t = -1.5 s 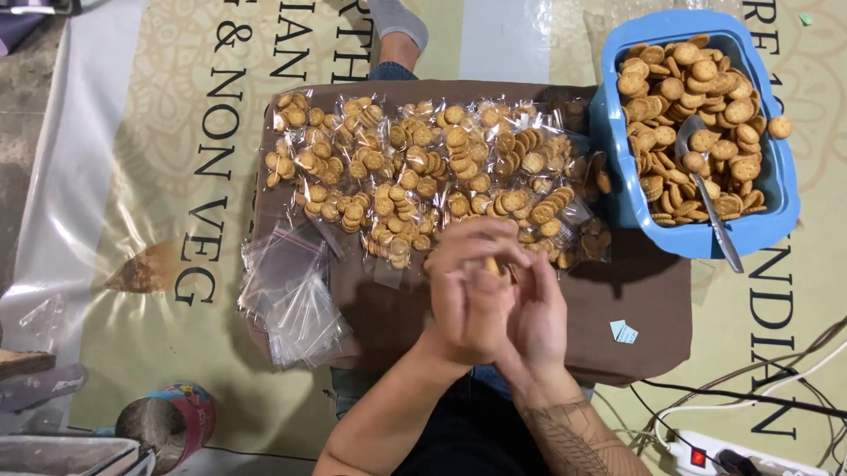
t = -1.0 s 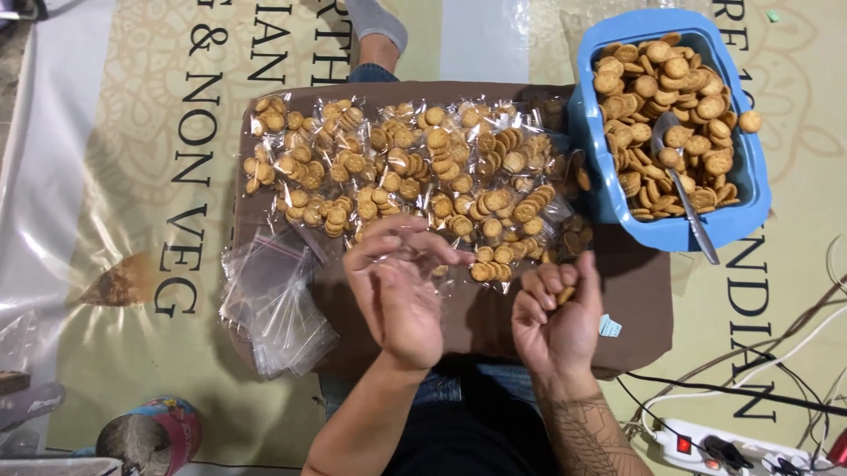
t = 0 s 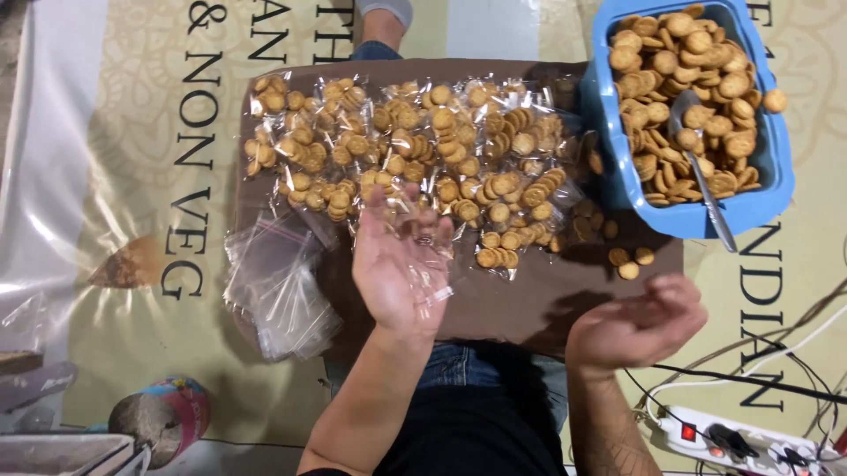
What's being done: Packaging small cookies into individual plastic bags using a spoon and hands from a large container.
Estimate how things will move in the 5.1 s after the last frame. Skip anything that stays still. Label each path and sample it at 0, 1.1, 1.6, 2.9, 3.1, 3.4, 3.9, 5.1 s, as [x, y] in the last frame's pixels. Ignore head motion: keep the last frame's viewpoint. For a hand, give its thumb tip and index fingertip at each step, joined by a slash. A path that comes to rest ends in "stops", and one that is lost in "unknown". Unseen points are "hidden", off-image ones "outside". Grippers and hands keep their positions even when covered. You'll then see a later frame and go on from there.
metal spoon: [699, 169] [699, 169] [699, 169] [740, 164] [723, 167] [731, 167] [732, 182] [730, 170]
small clear plastic cookie bag: [423, 262] [439, 272] [381, 243] [368, 236] [368, 235] [372, 238] [394, 236] [400, 245]
left hand: [370, 212]/[381, 191] [421, 227]/[400, 200] [355, 191]/[347, 189] [333, 191]/[338, 187] [333, 191]/[337, 187] [336, 193]/[351, 187] [353, 192]/[363, 188] [362, 199]/[375, 197]
right hand: [695, 320]/[658, 304] [466, 282]/[452, 278] [681, 201]/[736, 174] [761, 205]/[751, 189] [748, 194]/[740, 183] [780, 183]/[761, 177] [800, 213]/[783, 207] [752, 214]/[758, 191]

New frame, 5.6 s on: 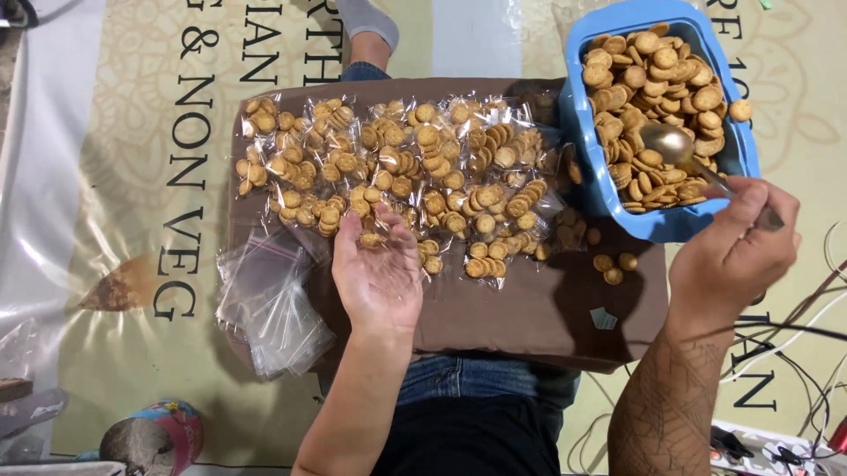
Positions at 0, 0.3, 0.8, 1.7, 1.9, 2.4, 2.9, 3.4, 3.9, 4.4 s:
metal spoon: [705, 172] [719, 178] [702, 177] [644, 222] [559, 266] [467, 306] [631, 197] [651, 186] stops
small clear plastic cookie bag: [384, 254] [381, 252] [376, 251] [390, 248] [395, 244] [401, 252] [388, 254] [411, 262] [465, 270] [462, 266]
left hand: [350, 217]/[356, 216] [349, 215]/[354, 217] [342, 216]/[348, 219] [357, 209]/[378, 198] [352, 208]/[381, 195] [362, 209]/[391, 202] [348, 214]/[361, 209] [384, 222]/[388, 212] [415, 254]/[448, 227] [470, 297]/[455, 241]
right hand: [759, 190]/[735, 186] [775, 192]/[752, 190] [745, 170]/[719, 178] [724, 223]/[696, 237] [624, 266]/[608, 276] [472, 318]/[500, 314] [677, 231]/[674, 230] [643, 229]/[651, 226] [481, 255]/[498, 251] [486, 249]/[490, 254]

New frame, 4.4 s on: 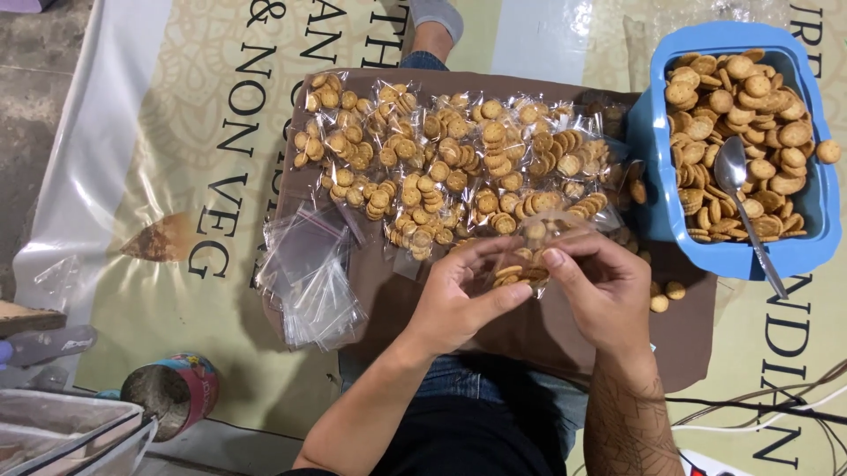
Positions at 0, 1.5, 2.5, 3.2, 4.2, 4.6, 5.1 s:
small clear plastic cookie bag: [521, 267] [511, 249] [502, 250] [621, 153] [600, 140] [601, 149] [596, 139]
left hand: [529, 299]/[517, 240] [504, 264]/[478, 229] [490, 262]/[475, 225] [478, 259]/[479, 237] [466, 265]/[472, 245] [373, 255]/[374, 241] [368, 254]/[368, 242]
right hand: [548, 253]/[550, 259] [516, 251]/[558, 229] [498, 262]/[514, 232] [623, 167]/[656, 153] [610, 166]/[619, 150] [525, 230]/[526, 224] [580, 184]/[582, 138]

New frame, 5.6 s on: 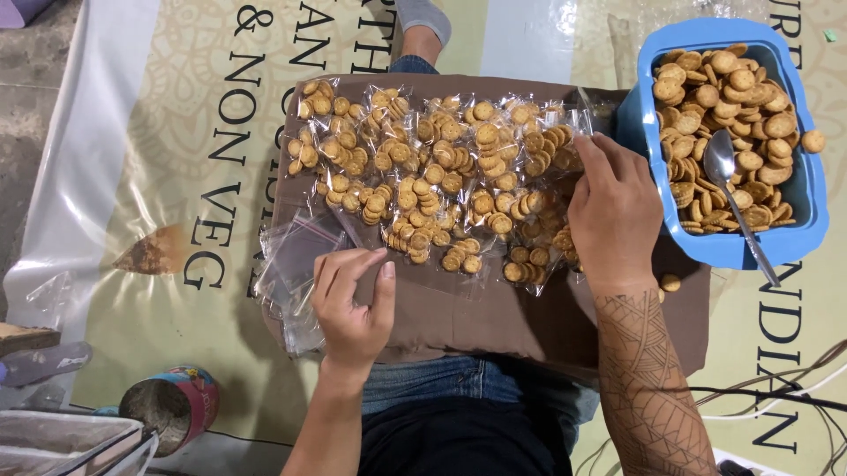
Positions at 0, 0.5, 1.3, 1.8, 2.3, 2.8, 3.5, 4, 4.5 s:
small clear plastic cookie bag: [586, 139] [624, 157] [510, 275] [518, 270] [563, 299] [586, 285] stops
left hand: [387, 263]/[386, 255] [424, 270]/[420, 254] [497, 254]/[504, 247] [509, 279]/[505, 249] [508, 294]/[497, 263] [451, 296]/[455, 286] [286, 256]/[274, 247] [278, 249]/[276, 240] [276, 253]/[279, 227]
right hand: [592, 170]/[579, 138] [626, 177]/[655, 153] [536, 259]/[538, 247] [554, 273]/[534, 266] [551, 298]/[554, 291] [557, 304]/[563, 289] [501, 322]/[503, 312] [483, 310]/[483, 302] [482, 299]/[481, 290]

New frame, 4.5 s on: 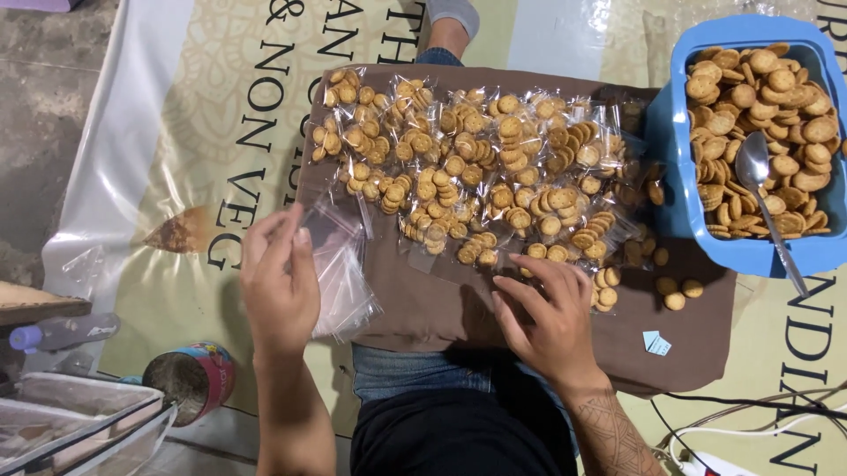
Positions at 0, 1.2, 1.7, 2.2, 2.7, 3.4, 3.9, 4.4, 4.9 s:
small clear plastic cookie bag: [322, 238] [510, 271] [515, 272] [506, 276] [502, 274] [485, 275] [479, 272] [470, 253] [473, 252]
left hand: [298, 235]/[303, 210] [493, 271]/[472, 245] [500, 269]/[482, 245] [488, 267]/[482, 236] [534, 318]/[420, 213] [501, 279]/[419, 202] [501, 256]/[460, 197] [484, 220]/[443, 180] [467, 202]/[445, 197]
right hand: [497, 291]/[497, 282] [531, 275]/[540, 266] [530, 300]/[537, 276] [522, 291]/[521, 286] [517, 292]/[525, 287] [511, 290]/[509, 281] [518, 295]/[496, 281] [480, 293]/[475, 274] [485, 293]/[483, 283]

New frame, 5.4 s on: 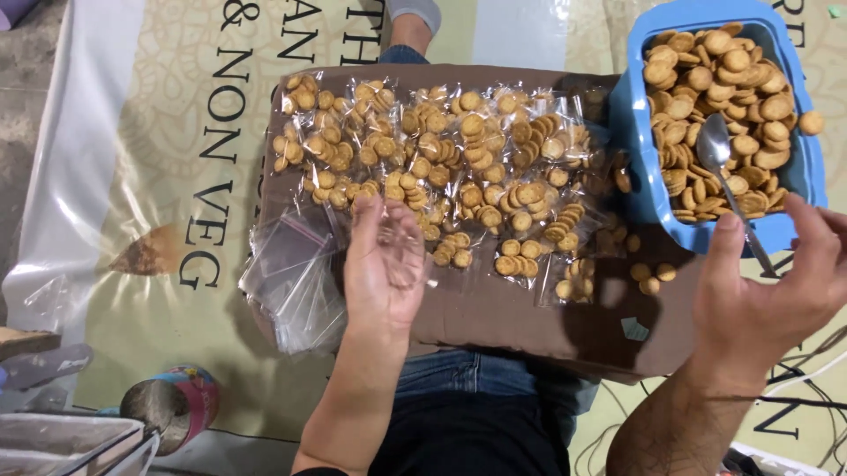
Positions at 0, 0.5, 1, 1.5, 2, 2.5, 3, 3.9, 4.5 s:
metal spoon: [731, 194] [757, 189] [834, 179] [798, 181] [806, 175] [805, 187] [783, 174] [809, 186] [595, 272]
small clear plastic cookie bag: [402, 254] [374, 257] [382, 255] [393, 251] [403, 251] [406, 253] [410, 254] [406, 257] [420, 241]
left hand: [378, 200]/[372, 199] [350, 206]/[342, 205] [361, 208]/[357, 204] [371, 204]/[367, 200] [381, 200]/[380, 202] [381, 203]/[383, 204] [385, 206]/[384, 208] [380, 210]/[380, 211] [389, 199]/[377, 202]
right hand: [736, 207]/[791, 199] [764, 232]/[783, 220] outside [818, 183]/[820, 187] outside outside/[837, 212] [825, 186]/[816, 182] outside [665, 272]/[657, 280]

